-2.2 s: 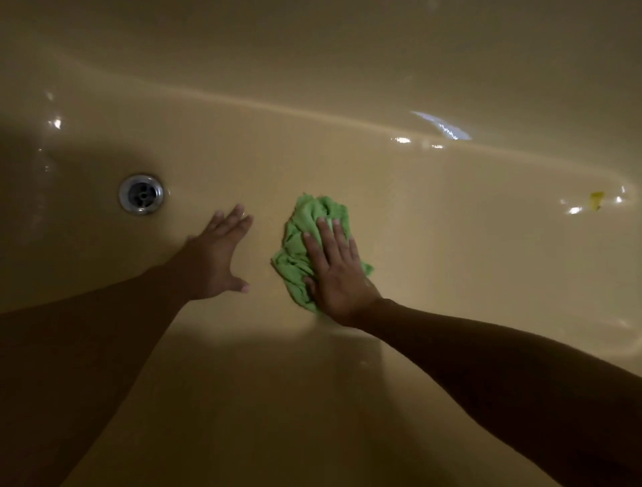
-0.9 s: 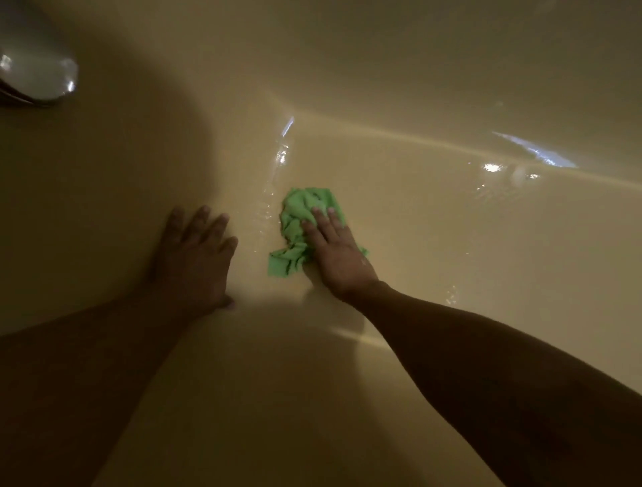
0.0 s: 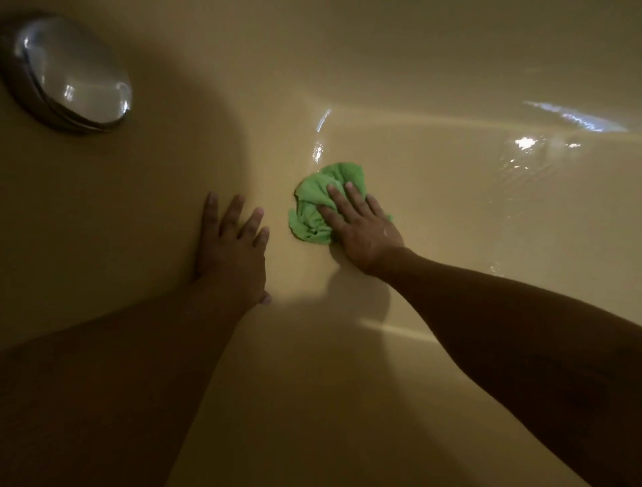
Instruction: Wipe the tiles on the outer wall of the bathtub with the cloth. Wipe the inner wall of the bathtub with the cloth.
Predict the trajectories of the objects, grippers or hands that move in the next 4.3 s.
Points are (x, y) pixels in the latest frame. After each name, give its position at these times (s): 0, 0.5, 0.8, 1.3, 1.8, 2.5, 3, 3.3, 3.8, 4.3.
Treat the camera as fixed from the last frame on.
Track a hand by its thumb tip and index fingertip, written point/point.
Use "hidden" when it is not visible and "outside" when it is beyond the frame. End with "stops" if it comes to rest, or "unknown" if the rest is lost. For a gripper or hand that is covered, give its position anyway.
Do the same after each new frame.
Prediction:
green cleaning cloth: (327, 201) (398, 222) (378, 238) (494, 299) hidden hidden hidden hidden hidden hidden
left hand: (277, 290)/(267, 218) (301, 298)/(299, 233) (300, 300)/(309, 244) (383, 306)/(384, 241) unknown
right hand: (340, 229)/(323, 201) (406, 258)/(395, 215) (382, 275)/(368, 245) (502, 326)/(476, 272) unknown

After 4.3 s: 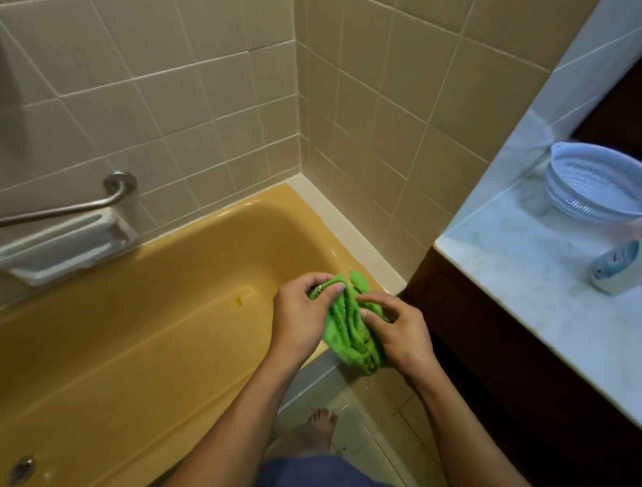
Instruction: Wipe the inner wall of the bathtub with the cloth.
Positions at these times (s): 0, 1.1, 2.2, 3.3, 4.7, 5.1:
green cleaning cloth: (348, 323) (380, 272) (334, 299) (360, 347) (382, 316) (373, 296)
left hand: (339, 286)/(340, 281) (334, 232)/(338, 225) (230, 288)/(229, 291) (349, 315)/(351, 308) (369, 314)/(357, 307) (348, 313)/(332, 312)
right hand: (358, 313)/(356, 296) (422, 278)/(423, 273) (408, 268)/(427, 273) (364, 321)/(357, 305) (393, 265)/(384, 259) (393, 242)/(387, 234)

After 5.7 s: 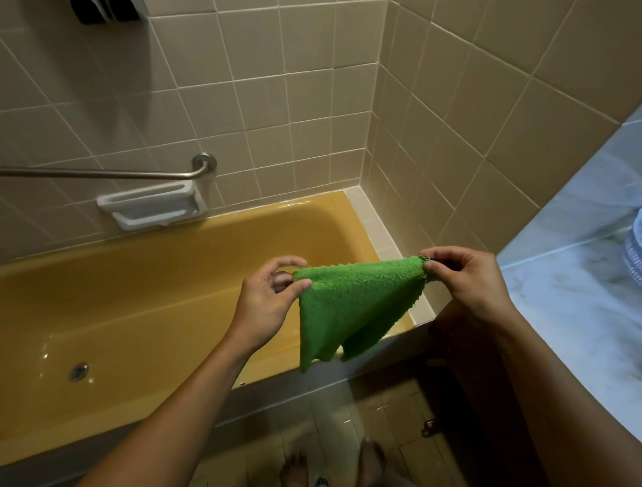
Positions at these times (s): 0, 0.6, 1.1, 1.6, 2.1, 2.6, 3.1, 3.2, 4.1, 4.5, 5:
green cleaning cloth: (351, 304) (365, 302) (420, 240) (395, 277) (386, 293) (382, 304) (384, 308) (385, 307) (385, 287) (389, 302) (387, 299)
left hand: (308, 285)/(306, 264) (329, 265)/(333, 261) (377, 216)/(382, 211) (358, 269)/(363, 265) (355, 273)/(358, 271) (363, 290)/(364, 285) (358, 318)/(355, 321) (359, 314)/(352, 315) (368, 284)/(357, 280) (371, 292)/(370, 291) (381, 289)/(381, 280)
right hand: (427, 264)/(421, 254) (444, 277)/(433, 271) (491, 223)/(484, 216) (449, 296)/(444, 291) (431, 287)/(428, 285) (414, 296)/(417, 290) (401, 337)/(408, 340) (404, 338)/(407, 339) (396, 300)/(398, 285) (395, 315)/(396, 313) (380, 319)/(387, 311)

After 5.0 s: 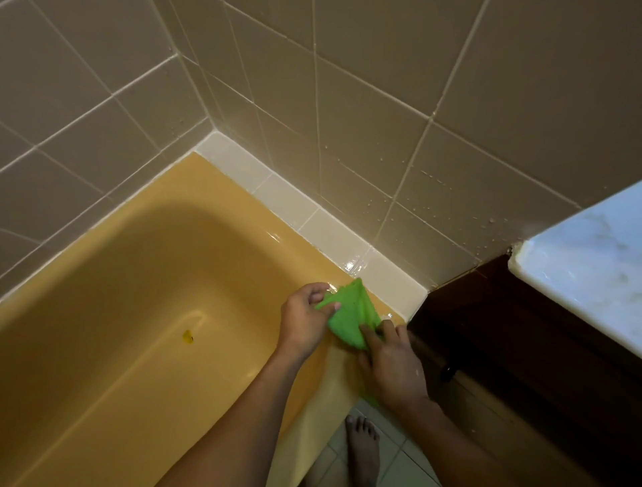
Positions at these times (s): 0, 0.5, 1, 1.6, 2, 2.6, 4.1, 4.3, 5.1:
green cleaning cloth: (353, 313) (377, 312) (377, 318) (373, 286) (339, 254) (288, 215) (264, 199) (245, 184) (215, 160)
left hand: (337, 305)/(330, 288) (357, 285)/(348, 259) (370, 279)/(378, 265) (311, 252)/(305, 219) (282, 217)/(274, 189) (243, 191)/(239, 168) (158, 217)/(159, 182) (152, 219)/(158, 187) (114, 233)/(138, 214)
right hand: (360, 354)/(362, 329) (369, 332)/(379, 313) (364, 330)/(379, 299) (346, 292)/(377, 270) (315, 260)/(338, 238) (269, 221)/(288, 198) (252, 206)/(263, 184) (233, 189)/(239, 166) (203, 165)/(208, 145)

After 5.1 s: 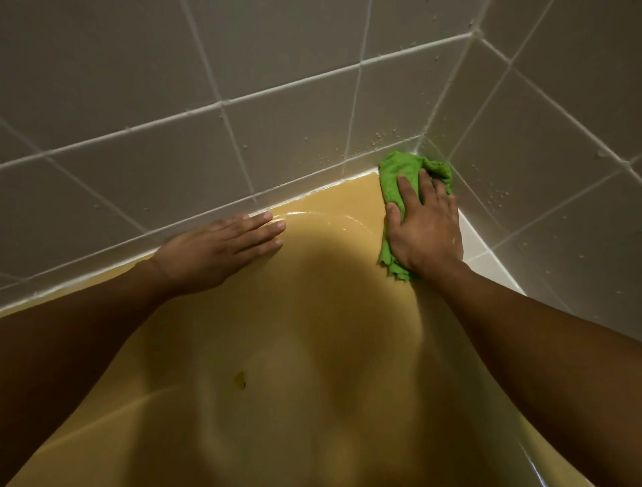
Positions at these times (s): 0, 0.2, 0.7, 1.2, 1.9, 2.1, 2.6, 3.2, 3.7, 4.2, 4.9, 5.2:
green cleaning cloth: (409, 201) (407, 201) (336, 209) (332, 210) (255, 240) (220, 254) (223, 254) (131, 289) (83, 311) (74, 309) outside outside
left hand: (237, 249)/(276, 235) (197, 264)/(237, 250) (185, 270)/(225, 256) (186, 270)/(224, 255) (123, 296)/(162, 273) (62, 329)/(121, 291) (10, 375)/(84, 321) outside outside outside outside outside
right hand: (392, 202)/(406, 175) (391, 203)/(407, 174) (318, 214)/(327, 191) (319, 216)/(324, 192) (240, 250)/(250, 221) (207, 263)/(214, 232) (212, 257)/(226, 228) (112, 295)/(130, 262) (64, 324)/(79, 285) (56, 322)/(74, 286) outside outside

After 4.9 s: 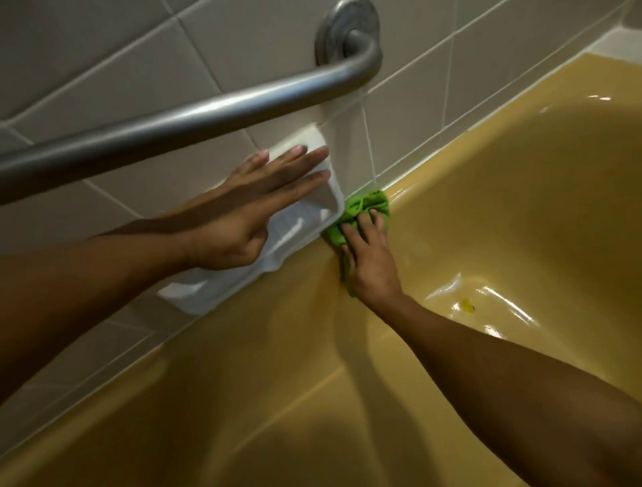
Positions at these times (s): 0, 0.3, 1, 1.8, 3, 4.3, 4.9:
green cleaning cloth: (355, 223) (334, 240) (337, 237) (195, 332) (292, 431) (235, 357) (272, 219)
left hand: (257, 220)/(321, 169) (265, 217)/(328, 165) (199, 276)/(227, 223) (180, 282)/(227, 232) (272, 469)/(285, 436) (189, 320)/(182, 298) (110, 298)/(143, 253)
right hand: (343, 245)/(344, 223) (326, 262)/(320, 234) (323, 253)/(330, 229) (206, 350)/(194, 334) (309, 407)/(311, 368) (226, 341)/(254, 297) (288, 179)/(303, 148)

